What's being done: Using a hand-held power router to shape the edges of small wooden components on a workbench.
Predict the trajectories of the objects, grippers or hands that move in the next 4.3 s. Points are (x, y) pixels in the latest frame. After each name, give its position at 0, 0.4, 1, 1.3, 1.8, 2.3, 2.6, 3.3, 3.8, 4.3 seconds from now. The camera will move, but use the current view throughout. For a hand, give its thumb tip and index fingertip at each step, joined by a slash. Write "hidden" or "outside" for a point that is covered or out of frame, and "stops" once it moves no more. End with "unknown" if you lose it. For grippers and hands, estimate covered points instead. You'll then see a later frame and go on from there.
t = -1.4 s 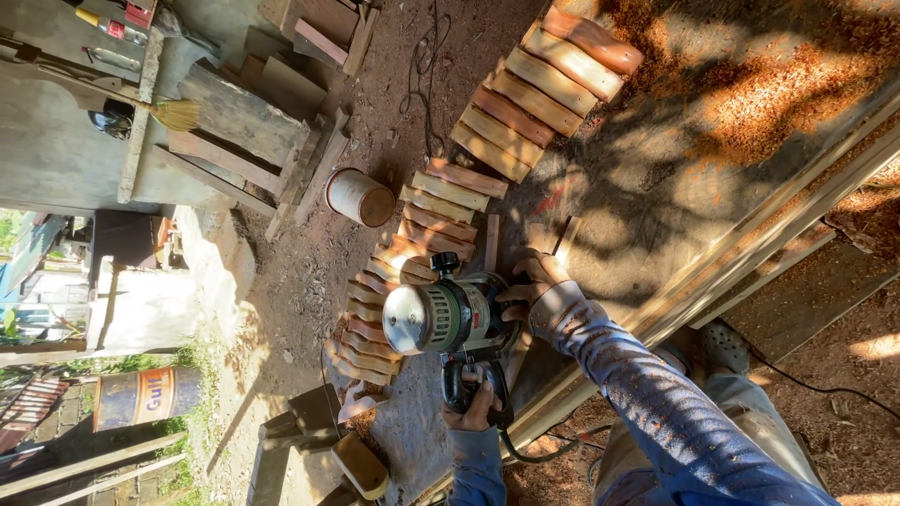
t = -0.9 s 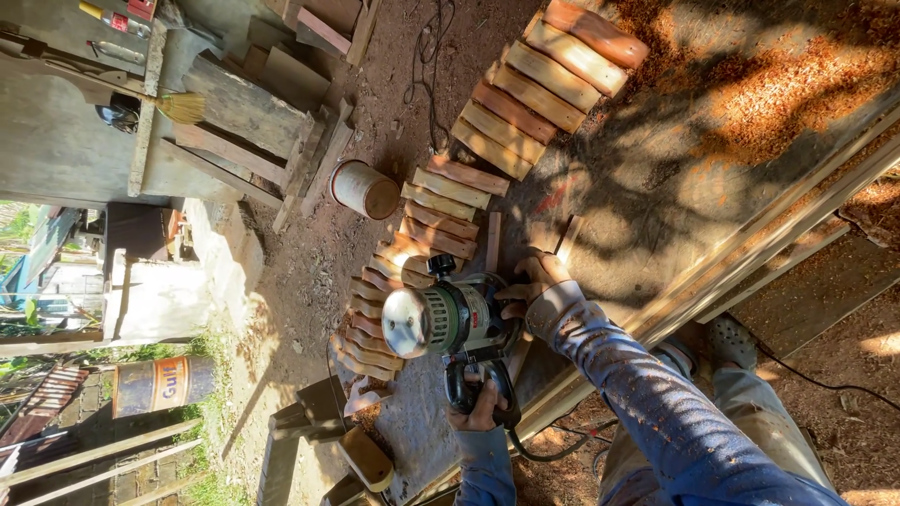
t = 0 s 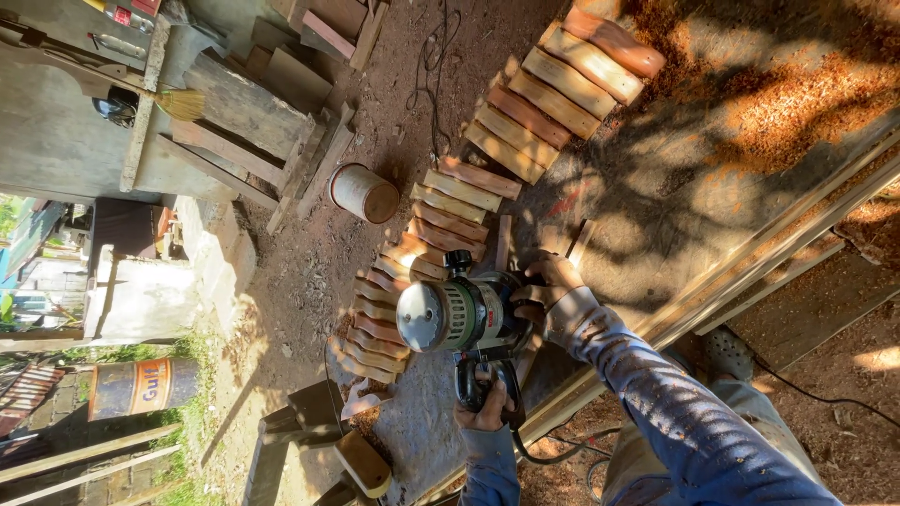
green and silver power router: (461, 313) (474, 291) (495, 272) (503, 262) (500, 258) (503, 254) (503, 256) (503, 255) (503, 258) (496, 263)
left hand: (498, 387)/(485, 378) (506, 368)/(493, 359) (516, 352)/(506, 344) (518, 348)/(511, 337) (518, 341)/(508, 330) (517, 337)/(509, 324) (517, 339)/(508, 327) (513, 340)/(505, 328) stops
right hand: (520, 296)/(517, 281) (533, 290)/(530, 271) (548, 288)/(545, 276) (563, 282)/(562, 271) (563, 277)/(558, 269) (567, 274)/(565, 275) (568, 275)/(567, 274) (573, 277)/(572, 278) (573, 277)/(573, 279) (560, 283)/(568, 294)

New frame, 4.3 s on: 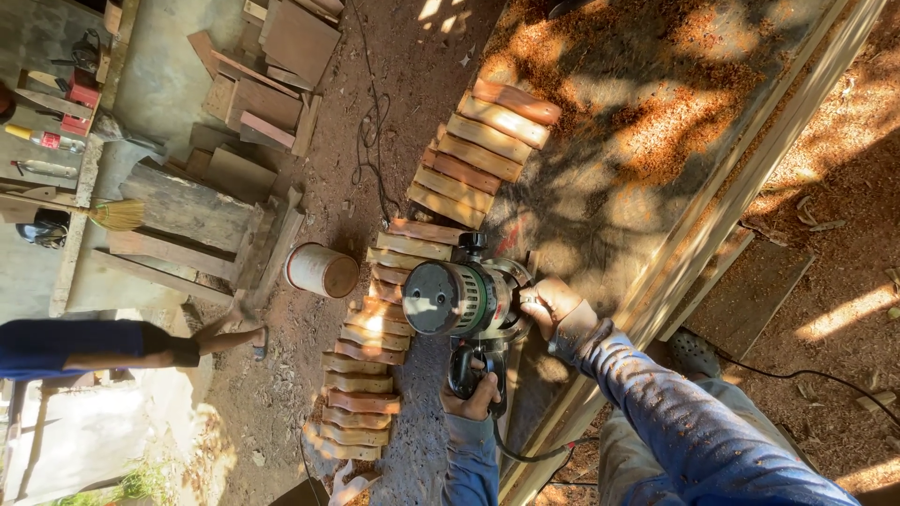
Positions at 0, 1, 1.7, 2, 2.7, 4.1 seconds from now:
green and silver power router: (463, 299) (460, 305) (453, 313) (447, 318) (441, 337) (447, 366)
left hand: (490, 377)/(478, 367) (485, 381)/(477, 373) (485, 388)/(472, 378) (488, 390)/(475, 381) (487, 406)/(472, 396) (486, 437)/(473, 421)
right hand: (516, 306)/(526, 316) (514, 316)/(518, 301) (519, 308)/(513, 289) (513, 327)/(506, 297) (505, 353)/(497, 308) (504, 371)/(493, 336)

